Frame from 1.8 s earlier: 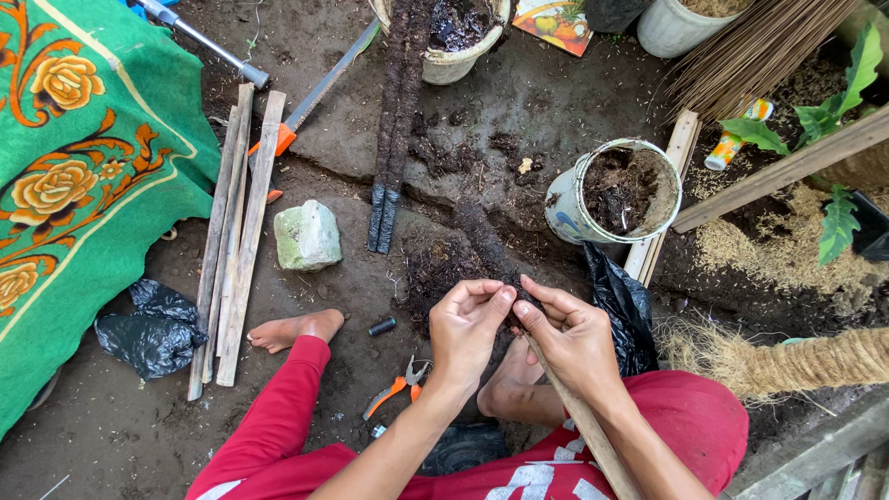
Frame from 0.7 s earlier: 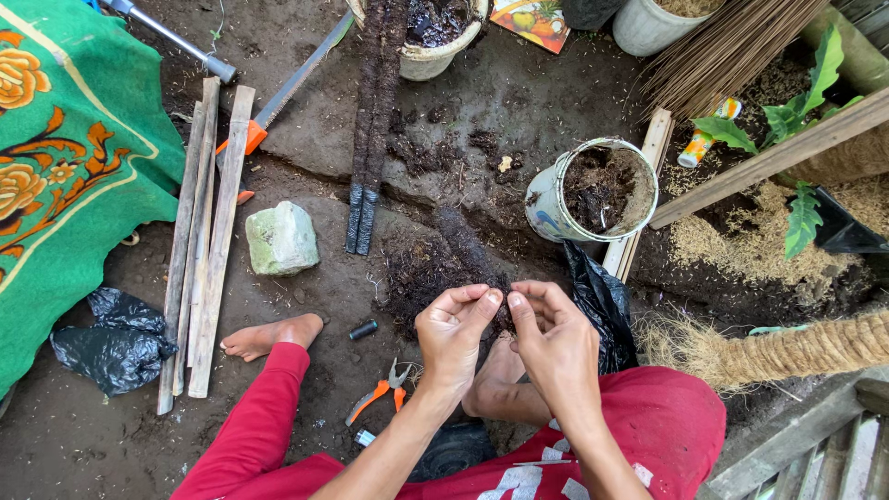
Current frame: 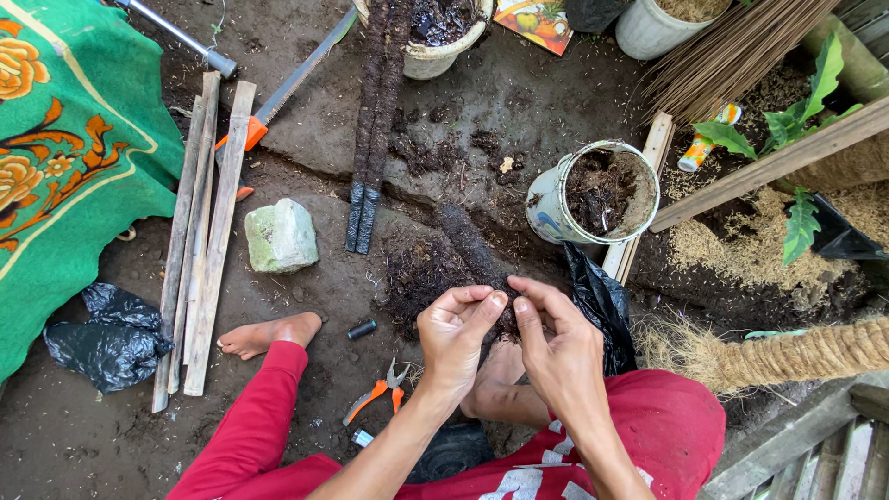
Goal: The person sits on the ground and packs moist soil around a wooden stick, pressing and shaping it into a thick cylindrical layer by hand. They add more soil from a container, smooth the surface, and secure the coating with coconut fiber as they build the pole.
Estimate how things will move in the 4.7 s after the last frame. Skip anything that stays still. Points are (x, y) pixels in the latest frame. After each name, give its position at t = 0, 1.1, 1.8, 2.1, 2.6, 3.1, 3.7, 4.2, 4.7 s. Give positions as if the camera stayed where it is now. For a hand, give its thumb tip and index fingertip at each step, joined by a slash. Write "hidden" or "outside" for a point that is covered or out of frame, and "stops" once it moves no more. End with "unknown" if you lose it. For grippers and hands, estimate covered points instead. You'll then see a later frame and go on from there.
wooden stick with soil-coated end: (485, 268) (500, 269) (503, 278) (501, 276) (505, 270) (516, 272) (517, 225) (531, 258) (537, 273)
black thread spool with teal core: (361, 329) (361, 329) (361, 329) (361, 329) (361, 329) (369, 326) (404, 300) (569, 285) (591, 309)
left hand: (497, 303)/(491, 292) (489, 294)/(502, 286) (493, 294)/(500, 284) (493, 294)/(499, 287) (497, 293)/(506, 288) (378, 330)/(372, 307) (414, 307)/(417, 283) (537, 255)/(558, 200) (551, 261)/(571, 201)
right hand: (519, 304)/(517, 280) (513, 308)/(516, 276) (518, 302)/(523, 281) (521, 300)/(520, 283) (519, 298)/(519, 286) (525, 285)/(530, 280) (530, 241)/(558, 220) (514, 281)/(555, 245) (543, 295)/(588, 256)

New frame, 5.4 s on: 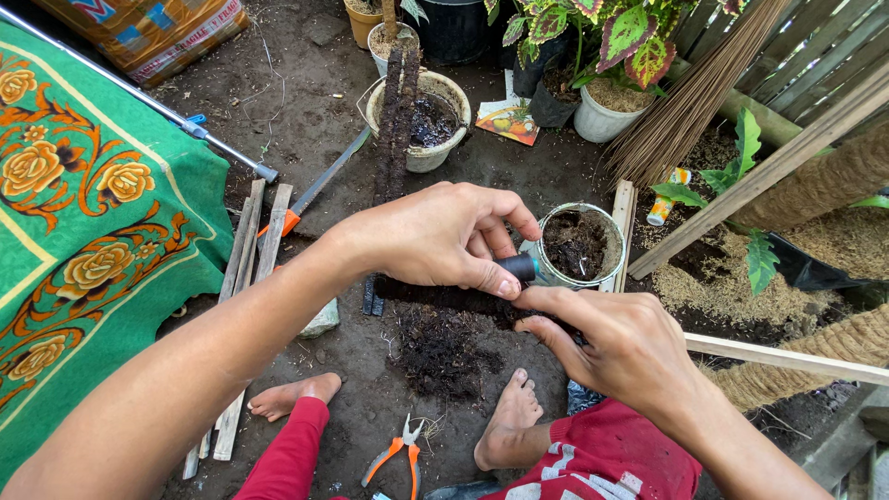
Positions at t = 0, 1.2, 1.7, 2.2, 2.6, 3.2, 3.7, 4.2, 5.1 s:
wooden stick with soil-coated end: (503, 310) (491, 346) (512, 314) (516, 336) (516, 326) (541, 270) (555, 251) (540, 280) (545, 302)
black thread spool with teal core: (511, 269) (526, 235) (558, 248) (536, 248) (520, 250) (488, 289) (476, 298) (515, 332) (498, 348)
left hand: (511, 295)/(533, 236) (532, 249)/(556, 219) (563, 254)/(586, 228) (541, 250)/(558, 235) (527, 251)/(545, 237) (506, 278)/(493, 272) (503, 289)/(499, 299) (516, 343)/(525, 322) (549, 365)/(544, 361)
right hand: (527, 328)/(525, 302) (536, 369)/(519, 351) (529, 335)/(556, 304) (540, 358)/(560, 326) (546, 349)/(555, 314) (570, 295)/(583, 276) (576, 273)/(593, 259) (563, 303)/(573, 289) (563, 322)/(572, 305)

